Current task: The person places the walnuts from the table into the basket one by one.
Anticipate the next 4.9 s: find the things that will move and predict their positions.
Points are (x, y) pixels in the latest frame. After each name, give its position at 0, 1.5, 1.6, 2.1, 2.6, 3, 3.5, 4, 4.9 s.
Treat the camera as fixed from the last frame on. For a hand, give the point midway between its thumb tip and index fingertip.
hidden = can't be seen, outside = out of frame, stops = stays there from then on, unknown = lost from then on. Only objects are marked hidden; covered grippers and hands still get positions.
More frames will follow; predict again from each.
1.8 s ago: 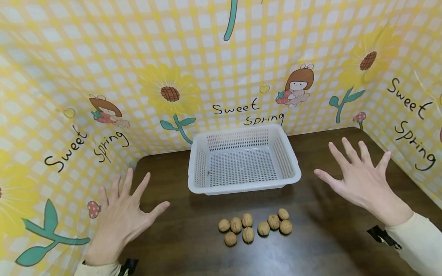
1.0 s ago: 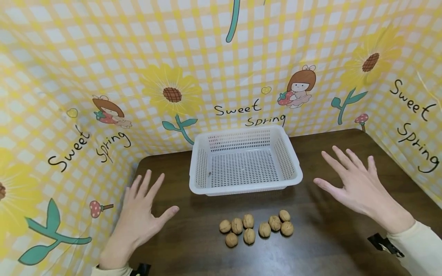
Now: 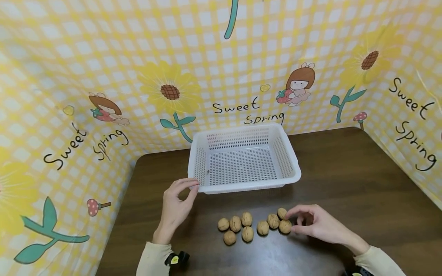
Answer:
walnut: (285, 227) (286, 225) (285, 223) (283, 188) (272, 151) (262, 140) (251, 140) (244, 149) (244, 154)
left hand: (191, 184) (199, 187) stops
right hand: (281, 222) (277, 224) (276, 221) (274, 189) (264, 152) (253, 139) (242, 139) (236, 148) (233, 140)

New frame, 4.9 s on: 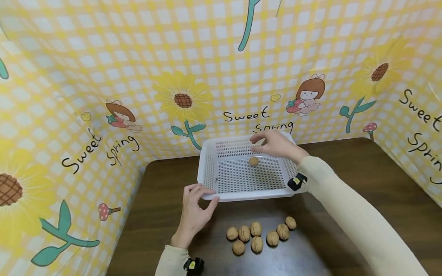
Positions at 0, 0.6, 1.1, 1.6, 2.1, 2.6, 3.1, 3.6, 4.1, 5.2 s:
walnut: (282, 232) (282, 232) (282, 232) (282, 230) (281, 227) (280, 213) (279, 194) (274, 182) (269, 167) (264, 154)
right hand: (243, 147) (258, 201) (269, 227) (273, 230) (273, 226) (272, 213) (271, 194) (267, 182) (261, 167) (254, 152)

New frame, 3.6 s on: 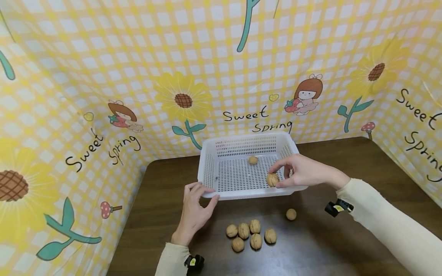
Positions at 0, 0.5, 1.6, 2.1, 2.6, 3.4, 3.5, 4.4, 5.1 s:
walnut: (273, 179) (268, 166) (263, 153) (261, 158) (263, 160) stops
right hand: (265, 179) (260, 166) (253, 151) (253, 156) (254, 159) (249, 155) (250, 159) (271, 213) (281, 216)

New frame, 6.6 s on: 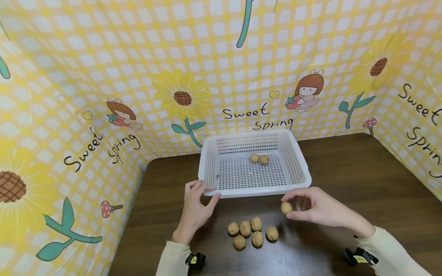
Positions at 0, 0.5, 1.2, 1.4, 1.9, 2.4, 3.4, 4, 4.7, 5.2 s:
walnut: (287, 208) (281, 184) (263, 145) (259, 141) (250, 143) (244, 154) (244, 161) stops
right hand: (277, 207) (270, 184) (255, 146) (251, 141) (240, 143) (235, 153) (233, 146) (246, 178) (258, 227) (261, 232)

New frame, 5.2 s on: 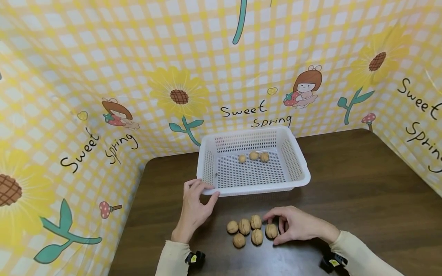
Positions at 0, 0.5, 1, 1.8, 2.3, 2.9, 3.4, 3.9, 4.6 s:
walnut: (271, 231) (271, 230) (271, 229) (269, 213) (262, 199) (253, 142) (249, 132) (249, 145) (249, 159)
right hand: (260, 230) (261, 230) (260, 228) (260, 212) (254, 197) (245, 140) (241, 130) (239, 143) (240, 159)

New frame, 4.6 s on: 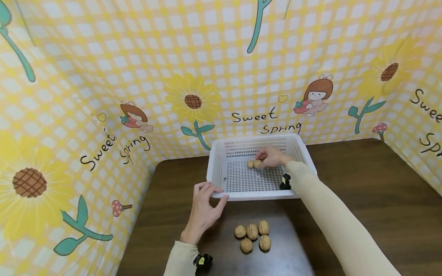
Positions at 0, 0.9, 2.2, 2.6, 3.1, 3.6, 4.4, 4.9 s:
right hand: (249, 163) (253, 156) (260, 217) (257, 222) (257, 226) (257, 228) (255, 222) (257, 223)

